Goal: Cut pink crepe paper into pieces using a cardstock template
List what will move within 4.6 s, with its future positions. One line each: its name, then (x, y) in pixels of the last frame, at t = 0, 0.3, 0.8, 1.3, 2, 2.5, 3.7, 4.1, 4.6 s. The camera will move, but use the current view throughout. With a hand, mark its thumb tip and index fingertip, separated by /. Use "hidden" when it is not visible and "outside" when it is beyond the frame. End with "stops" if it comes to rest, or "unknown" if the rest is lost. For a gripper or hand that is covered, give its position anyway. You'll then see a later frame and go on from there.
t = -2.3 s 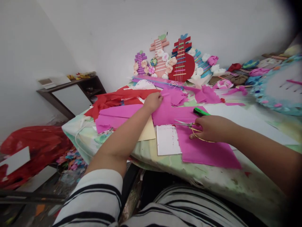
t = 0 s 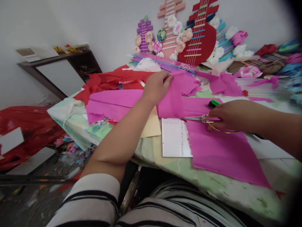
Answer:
gold-handled scissors: hidden (203, 119) (200, 118) (199, 119) (218, 116) hidden (184, 94) (198, 72) (202, 88)
small pink crepe paper piece: (171, 100) (171, 98) (170, 98) (171, 98) (175, 99) (188, 135) (181, 134) (194, 118) (179, 87)
left hand: (170, 78)/(169, 82) (171, 76)/(171, 82) (170, 77)/(170, 83) (171, 76)/(171, 82) (176, 82)/(172, 88) (189, 147)/(186, 148) (190, 163)/(196, 162) (183, 122)/(181, 125) (181, 58)/(178, 65)

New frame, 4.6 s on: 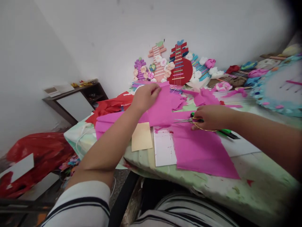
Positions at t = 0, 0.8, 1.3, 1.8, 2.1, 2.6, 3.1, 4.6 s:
gold-handled scissors: (178, 105) (187, 118) (176, 119) (173, 119) (173, 121) (172, 120) (174, 121) (169, 118)
small pink crepe paper piece: (161, 106) (160, 104) (160, 102) (158, 103) (157, 103) (156, 100) (157, 99) (156, 94)
left hand: (158, 89)/(158, 93) (156, 87)/(156, 89) (157, 86)/(157, 89) (155, 86)/(156, 89) (154, 86)/(155, 90) (153, 85)/(155, 89) (154, 83)/(155, 87) (152, 82)/(153, 87)

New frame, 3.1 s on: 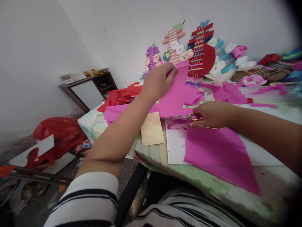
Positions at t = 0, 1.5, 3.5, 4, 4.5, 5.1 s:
gold-handled scissors: (191, 117) (185, 114) hidden (241, 119) (245, 110) (193, 105)
small pink crepe paper piece: (175, 91) (175, 85) (189, 93) stops
left hand: (174, 71)/(175, 76) (173, 69)/(173, 75) (181, 93)/(178, 91) (173, 130)/(171, 129) (150, 164)/(156, 136) (153, 131)/(150, 121)
right hand: (189, 125)/(202, 120) (181, 121)/(193, 118) unknown

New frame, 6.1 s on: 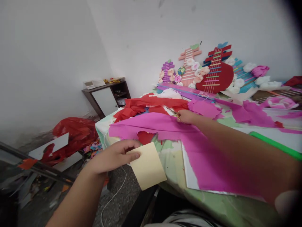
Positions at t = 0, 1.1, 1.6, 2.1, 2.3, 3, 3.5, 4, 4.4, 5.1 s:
gold-handled scissors: (176, 115) (178, 114) (180, 113) (214, 173) (210, 163) (184, 132) (185, 131) (212, 118) (222, 133) (210, 142)
cream cardstock template: (148, 166) (180, 200) (191, 213) outside outside outside outside (189, 171) (202, 152) (202, 163)
large pink crepe paper sheet: (191, 137) (193, 140) (198, 142) (199, 146) (198, 144) (198, 152) (199, 152) (195, 141) stops
left hand: (140, 154)/(140, 154) (180, 183)/(182, 184) (195, 193)/(194, 191) (198, 202)/(192, 199) (202, 208)/(197, 202) (209, 208)/(200, 206) (206, 208)/(201, 202) (187, 145)/(182, 153) (191, 140)/(187, 134) (187, 200)/(191, 193)
right hand: (178, 121)/(178, 121) (179, 119)/(180, 119) (178, 117)/(183, 118) (217, 184)/(214, 169) (208, 173)/(207, 160) (183, 138)/(188, 136) (184, 139)/(190, 138) (199, 124)/(203, 129) (209, 147)/(214, 144) (205, 157)/(210, 152)

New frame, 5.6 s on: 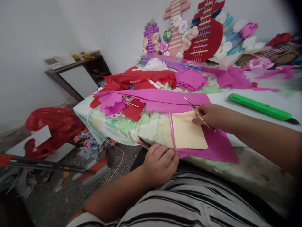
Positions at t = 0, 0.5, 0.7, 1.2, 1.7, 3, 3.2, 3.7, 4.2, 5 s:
gold-handled scissors: (197, 111) (192, 110) (191, 109) (193, 110) (193, 111) (193, 111) (192, 112) (191, 111) (181, 113) (207, 95)
left hand: (176, 157)/(179, 155) (174, 157)/(177, 154) (175, 157)/(177, 154) (175, 158)/(177, 156) (175, 159)/(177, 156) (175, 159)/(177, 156) (175, 160)/(177, 157) (177, 159)/(179, 159) (179, 161)/(180, 158) (194, 141)/(187, 142)
right hand: (192, 123)/(198, 120) (190, 124)/(195, 119) (188, 123)/(193, 118) (190, 124)/(195, 121) (190, 122)/(195, 121) (192, 121)/(196, 121) (192, 121)/(196, 121) (191, 119)/(196, 121) (181, 120)/(189, 116) (204, 99)/(216, 104)

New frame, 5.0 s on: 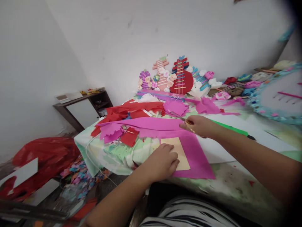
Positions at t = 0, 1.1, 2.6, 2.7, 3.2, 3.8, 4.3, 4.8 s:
gold-handled scissors: (186, 122) (207, 131) stops
green utility knife: (231, 129) (208, 102) (182, 123) stops
left hand: (179, 161)/(174, 163) (184, 163)/(177, 157) (183, 161)/(179, 153) (183, 161)/(179, 153) (182, 160)/(178, 152) (181, 160)/(178, 153) (180, 158)/(176, 150) (181, 160)/(176, 150)
right hand: (181, 125)/(190, 129) (185, 114)/(186, 113) (163, 133)/(162, 132) stops

